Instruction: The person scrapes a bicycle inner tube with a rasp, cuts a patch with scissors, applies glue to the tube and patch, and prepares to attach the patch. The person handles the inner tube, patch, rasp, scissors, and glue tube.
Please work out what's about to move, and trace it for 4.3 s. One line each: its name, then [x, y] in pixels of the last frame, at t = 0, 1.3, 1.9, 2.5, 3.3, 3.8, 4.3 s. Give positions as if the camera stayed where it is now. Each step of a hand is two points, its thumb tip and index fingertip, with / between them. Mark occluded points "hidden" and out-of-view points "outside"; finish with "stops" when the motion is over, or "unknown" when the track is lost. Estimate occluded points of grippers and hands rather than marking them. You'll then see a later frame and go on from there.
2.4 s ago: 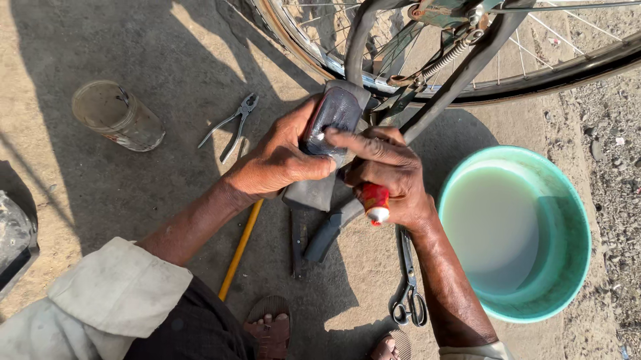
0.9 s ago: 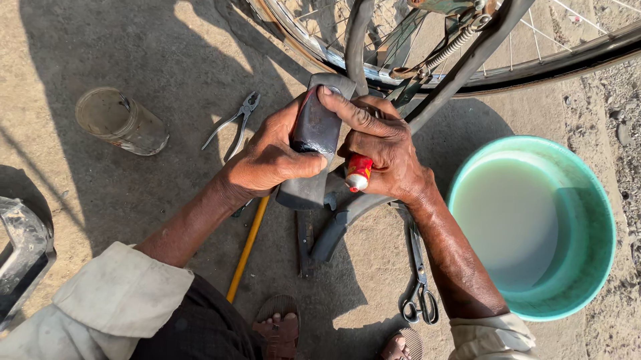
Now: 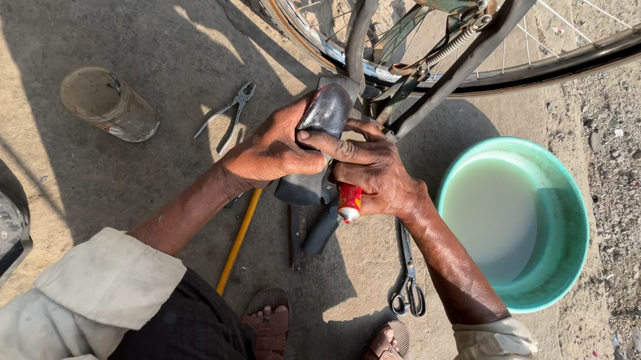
black bicycle inner tube: [322, 118] [295, 106] [214, 193] [241, 199] stops
red and yellow glue tube: [350, 200] [372, 187] [402, 210] [378, 200] [357, 193] [342, 195] [344, 206]
left hand: [322, 162]/[336, 102] [304, 137]/[304, 81] [214, 185]/[200, 178] [329, 205]/[325, 193] [324, 205]/[317, 204] [322, 205]/[316, 203] [320, 201]/[315, 205]
right hand: [334, 199]/[347, 178] [351, 180]/[355, 177] [391, 223]/[389, 215] [366, 212]/[370, 208] [360, 201]/[362, 193] [349, 202]/[348, 198] [355, 216]/[347, 210]

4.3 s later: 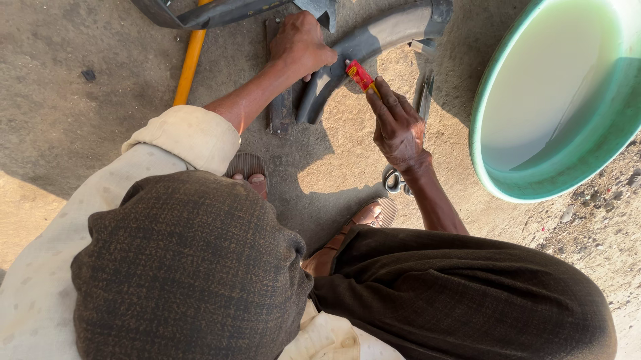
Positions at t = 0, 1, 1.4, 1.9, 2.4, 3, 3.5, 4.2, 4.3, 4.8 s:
red and yellow glue tube: [363, 79] [357, 67] [358, 64] [359, 66] [357, 67] [389, 91] [343, 132] [335, 112] [324, 116] [329, 124]
right hand: [374, 100]/[366, 88] [369, 76]/[371, 73] [372, 71]/[374, 68] [374, 70]/[375, 67] [372, 73]/[373, 74] [406, 89]/[408, 88] [349, 126]/[355, 129] [349, 122]/[342, 106] [349, 122]/[343, 111] [349, 121]/[345, 112]

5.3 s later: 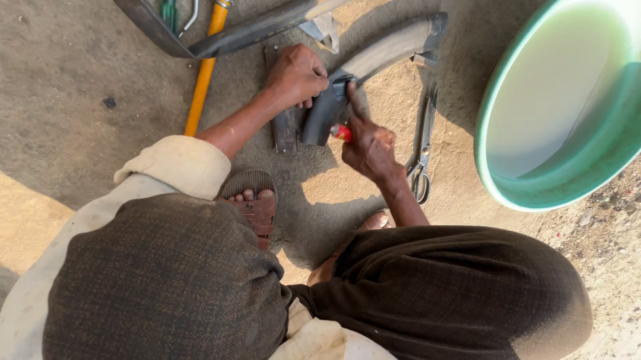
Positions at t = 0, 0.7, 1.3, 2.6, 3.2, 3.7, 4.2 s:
red and yellow glue tube: [342, 133] [326, 131] [338, 138] [571, 91] outside hidden outside
left hand: [319, 71]/[319, 73] [320, 68]/[318, 71] [308, 53]/[306, 50] [86, 72]/[69, 52] unknown
right hand: [352, 125]/[341, 108] [346, 136]/[348, 127] [332, 138]/[337, 140] [540, 119]/[552, 82] unknown

